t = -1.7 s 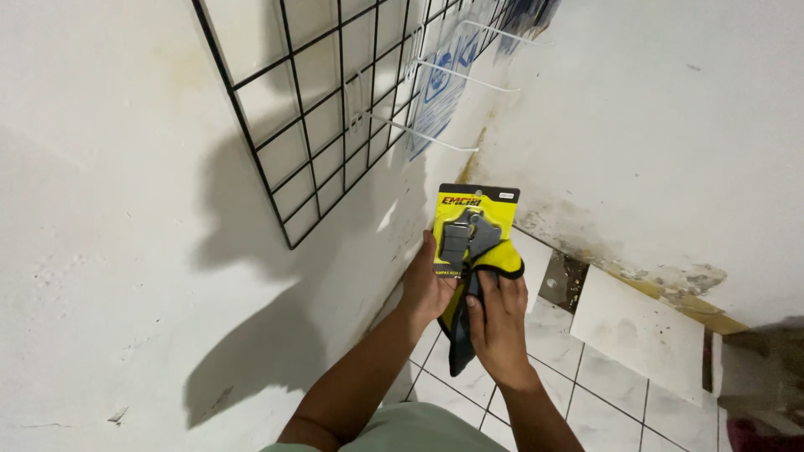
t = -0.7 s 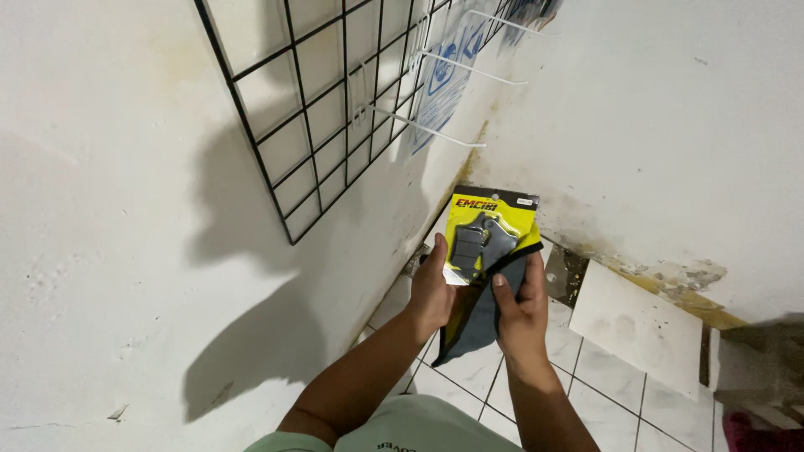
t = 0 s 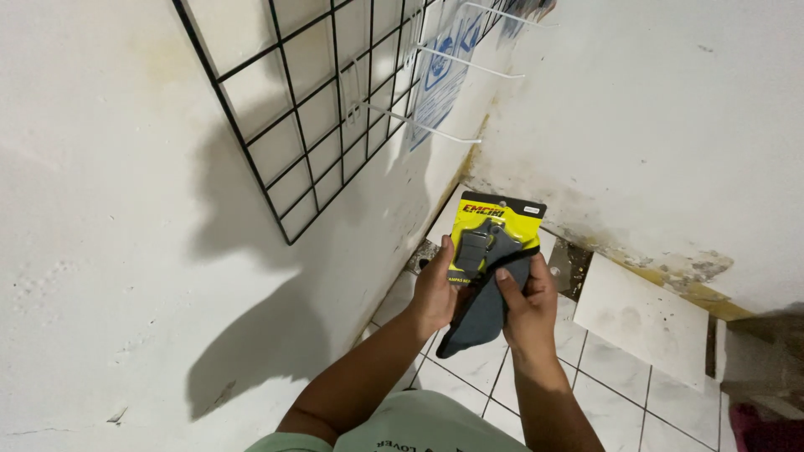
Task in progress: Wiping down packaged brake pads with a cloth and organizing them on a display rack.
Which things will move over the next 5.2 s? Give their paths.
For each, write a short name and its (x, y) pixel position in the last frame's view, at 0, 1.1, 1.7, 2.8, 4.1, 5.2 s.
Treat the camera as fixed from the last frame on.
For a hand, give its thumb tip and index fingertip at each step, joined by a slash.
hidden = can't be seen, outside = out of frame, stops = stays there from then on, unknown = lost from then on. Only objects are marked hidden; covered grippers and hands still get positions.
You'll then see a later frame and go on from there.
yellow brake pad package: (495, 239) (503, 243) (495, 238) (496, 232) (507, 220) (502, 207)
yellow and gray cloth: (487, 303) (487, 307) (484, 303) (482, 304) (507, 285) (508, 279)
left hand: (448, 240)/(471, 236) (460, 242)/(497, 253) (450, 244)/(481, 244) (452, 228)/(469, 238) (457, 203)/(497, 218) (448, 184)/(495, 204)
right hand: (501, 271)/(515, 249) (514, 255)/(530, 236) (532, 255)/(525, 250) (527, 248)/(525, 244) (505, 264)/(547, 228) (505, 255)/(527, 212)

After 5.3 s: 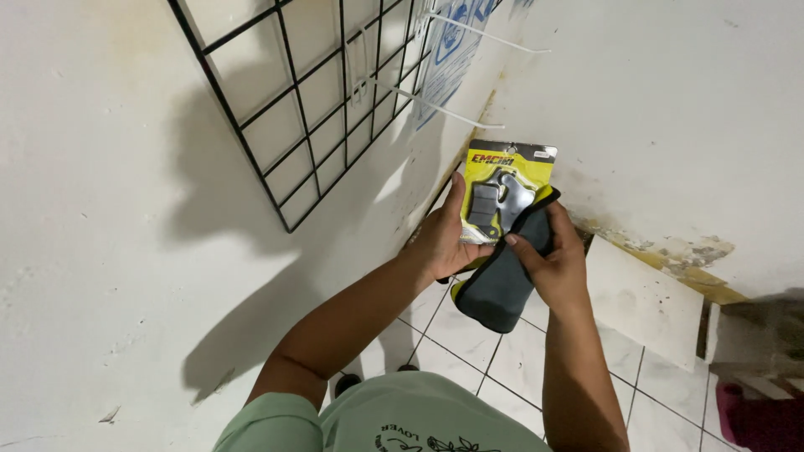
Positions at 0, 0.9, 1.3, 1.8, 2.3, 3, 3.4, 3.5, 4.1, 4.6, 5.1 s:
yellow brake pad package: (506, 193) (509, 197) (521, 201) (521, 204) (526, 206) (492, 190) (508, 191) (505, 188) (511, 197) (512, 198) (531, 192)
yellow and gray cloth: (506, 270) (551, 243) (503, 260) (499, 271) (502, 279) (551, 255) (494, 264) (492, 263) (486, 263) stops
left hand: (452, 164)/(497, 189) (451, 171)/(506, 190) (470, 194)/(513, 207) (481, 185)/(481, 199) (478, 200)/(511, 215) (438, 176)/(486, 183) (455, 187)/(477, 195) (455, 179)/(480, 190) (464, 181)/(481, 195) (462, 198)/(493, 206) (477, 207)/(504, 207)
right hand: (504, 240)/(529, 199) (606, 246)/(578, 232) (499, 242)/(532, 212) (494, 244)/(526, 212) (496, 240)/(540, 211) (602, 262)/(597, 251) (451, 293)/(464, 252) (461, 286)/(478, 245) (458, 289)/(474, 245) (460, 275)/(475, 237) (477, 251)/(495, 213)

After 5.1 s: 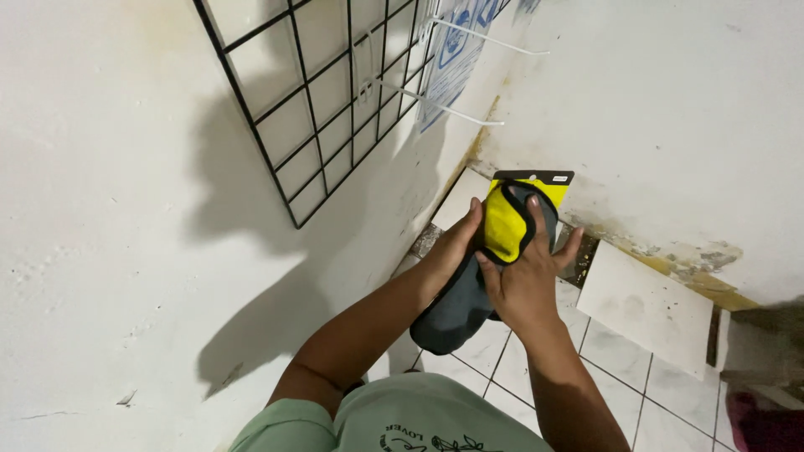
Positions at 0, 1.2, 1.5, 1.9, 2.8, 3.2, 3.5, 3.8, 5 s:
yellow brake pad package: (534, 191) (571, 191) (540, 174) (508, 180) (516, 181) (507, 200) (515, 196) (495, 207) (479, 195)
yellow and gray cloth: (486, 257) (495, 240) (493, 241) (508, 238) (514, 253) (510, 270) (505, 268) (503, 267) (488, 244)
left hand: (480, 206)/(508, 206) (480, 204)/(504, 189) (471, 197)/(496, 179) (465, 193)/(494, 175) (463, 201)/(507, 182) (456, 213)/(502, 196) (460, 212)/(499, 198) (441, 199)/(482, 183) (437, 175)/(464, 165)
right hand: (480, 249)/(498, 211) (490, 228)/(505, 199) (488, 235)/(499, 207) (515, 228)/(528, 199) (517, 250)/(526, 242) (518, 268)/(511, 238) (514, 265)/(502, 238) (516, 266)/(524, 228) (493, 242)/(506, 211)

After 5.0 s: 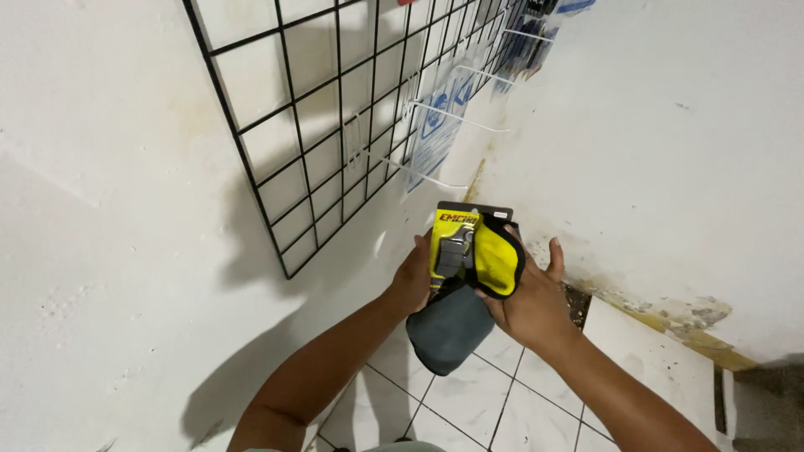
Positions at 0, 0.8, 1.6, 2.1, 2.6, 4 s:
yellow brake pad package: (462, 245) (494, 232) (506, 230) (504, 228) (496, 237) (507, 248)
yellow and gray cloth: (471, 291) (492, 285) (481, 300) (482, 304) (479, 315) (477, 318)
left hand: (421, 228)/(448, 218) (437, 219)/(471, 204) (450, 240)/(489, 223) (447, 246)/(476, 220) (430, 241)/(469, 223) (435, 262)/(485, 241)
right hand: (476, 290)/(487, 260) (478, 289)/(491, 267) (472, 310)/(488, 269) (477, 309)/(491, 265) (473, 320)/(480, 284) (463, 336)/(474, 294)

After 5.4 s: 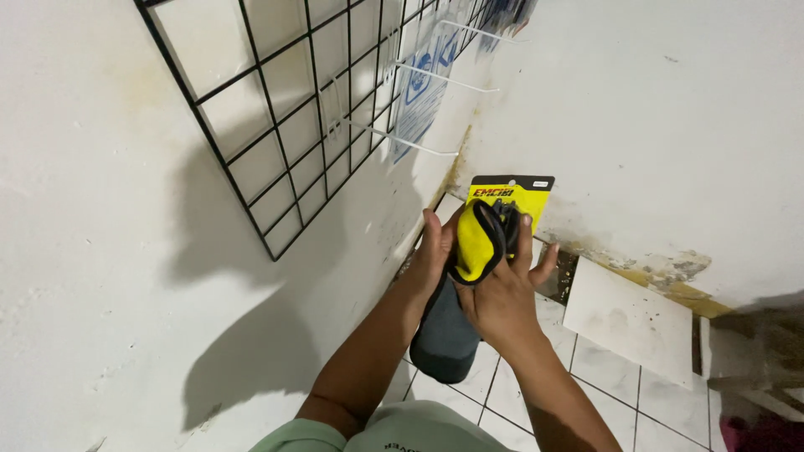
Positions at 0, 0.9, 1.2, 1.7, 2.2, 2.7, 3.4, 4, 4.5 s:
yellow brake pad package: (509, 213) (510, 213) (497, 214) (485, 207) (478, 212) (495, 220) (479, 212) stops
yellow and gray cloth: (461, 276) (460, 281) (455, 273) (461, 298) (480, 307) (451, 306) (483, 308) (492, 300) (487, 298)
left hand: (427, 212)/(480, 195) (423, 207)/(484, 200) (414, 203)/(470, 195) (403, 197)/(458, 183) (398, 199)/(455, 180) (416, 203)/(461, 197) (454, 221)/(454, 192) stops
right hand: (454, 269)/(465, 230) (459, 259)/(466, 223) (457, 278)/(459, 246) (471, 293)/(469, 270) (492, 299)/(483, 278) (460, 295)/(460, 276) (493, 299)/(496, 275) (502, 289)/(509, 270) (495, 290)/(497, 267)

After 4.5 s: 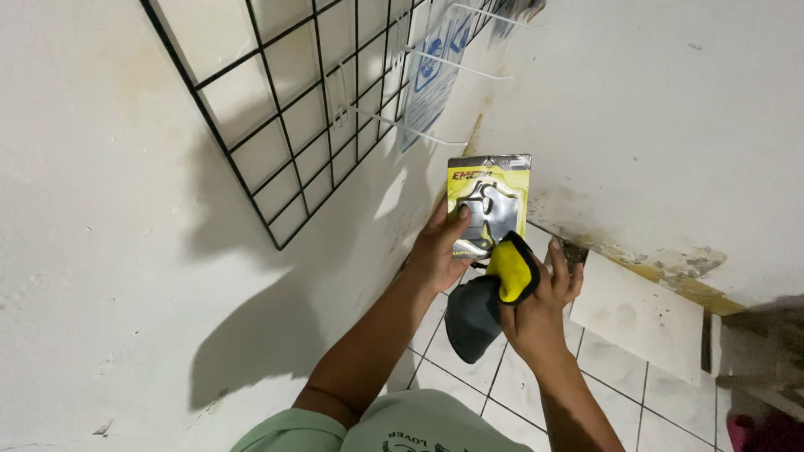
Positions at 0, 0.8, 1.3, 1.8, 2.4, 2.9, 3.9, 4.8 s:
yellow brake pad package: (487, 205) (498, 205) (493, 205) (495, 217) (490, 212) (495, 215) (502, 224) (493, 217)
yellow and gray cloth: (494, 294) (488, 273) (481, 277) (502, 278) (502, 284) (503, 298) (513, 284) (506, 287)
left hand: (466, 210)/(466, 184) (473, 226)/(466, 194) (477, 220)/(463, 184) (473, 227)/(467, 192) (462, 216)/(462, 183) (469, 221)/(461, 184) (470, 231)/(473, 199) (462, 226)/(464, 191)
right hand: (502, 286)/(505, 262) (479, 274)/(516, 231) (480, 274)/(502, 236) (515, 263)/(566, 221) (511, 282)/(508, 279) (519, 276)/(522, 308) (521, 279)/(527, 272) (516, 281)/(518, 294)

